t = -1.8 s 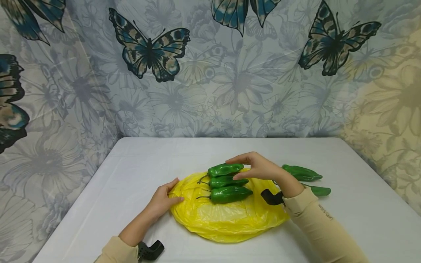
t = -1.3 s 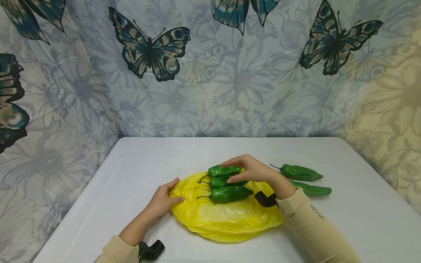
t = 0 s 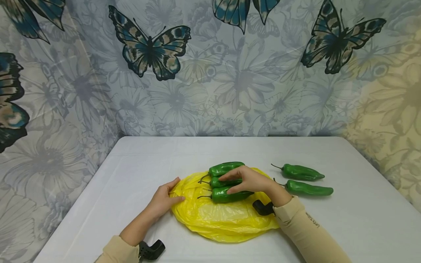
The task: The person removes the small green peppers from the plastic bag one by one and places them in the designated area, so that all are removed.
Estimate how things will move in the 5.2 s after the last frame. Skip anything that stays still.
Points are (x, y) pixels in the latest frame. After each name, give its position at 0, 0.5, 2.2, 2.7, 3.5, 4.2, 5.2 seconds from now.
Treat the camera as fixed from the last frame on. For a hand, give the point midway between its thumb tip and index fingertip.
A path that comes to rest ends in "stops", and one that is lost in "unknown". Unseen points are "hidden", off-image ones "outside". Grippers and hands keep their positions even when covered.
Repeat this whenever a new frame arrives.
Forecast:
long green pepper: (231, 195) (231, 195) (232, 200) (230, 196) (232, 187) (247, 180) (282, 181)
right hand: (228, 187) (229, 190) (237, 201) (236, 198) (237, 188) (254, 181) (290, 183)

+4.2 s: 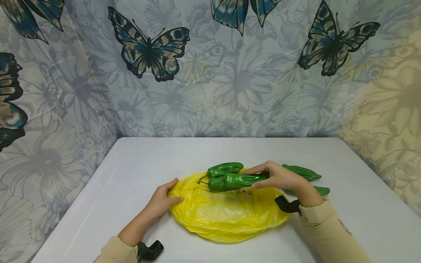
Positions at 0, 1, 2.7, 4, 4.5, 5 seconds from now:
long green pepper: (245, 180) (282, 182) (320, 202) (321, 211) stops
right hand: (252, 181) (288, 183) (328, 201) (327, 210) stops

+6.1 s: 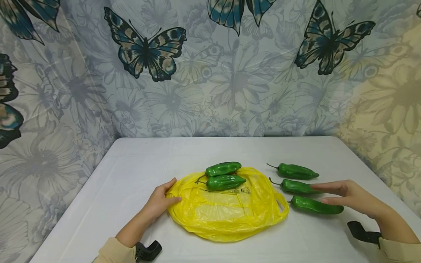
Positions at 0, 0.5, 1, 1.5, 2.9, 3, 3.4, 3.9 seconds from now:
right hand: (324, 193) (300, 171) (277, 159) (255, 156) (223, 176) (223, 177) (222, 179) (222, 182)

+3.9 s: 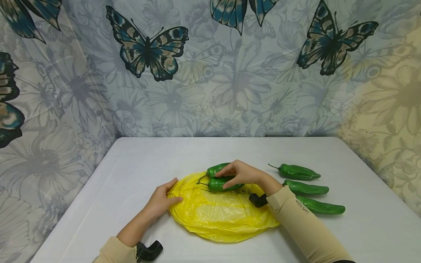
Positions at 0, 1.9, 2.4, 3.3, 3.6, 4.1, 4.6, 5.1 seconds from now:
plump green pepper: (226, 184) (227, 190) (227, 189) (230, 179) (238, 180) (257, 179) (277, 184) (297, 194)
right hand: (224, 183) (227, 191) (227, 191) (234, 181) (244, 182) (263, 180) (283, 185) (303, 195)

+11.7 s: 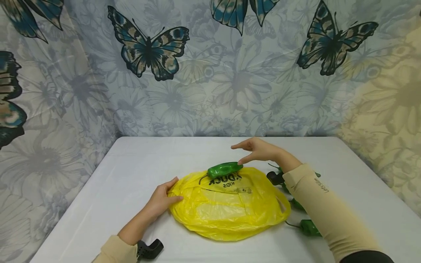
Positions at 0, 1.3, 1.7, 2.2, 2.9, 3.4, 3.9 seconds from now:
short green pepper: (224, 169) (223, 170) (223, 171) (222, 172) (226, 164) (245, 166) (264, 177)
right hand: (240, 156) (227, 171) (227, 172) (227, 174) (231, 166) (250, 168) (269, 179)

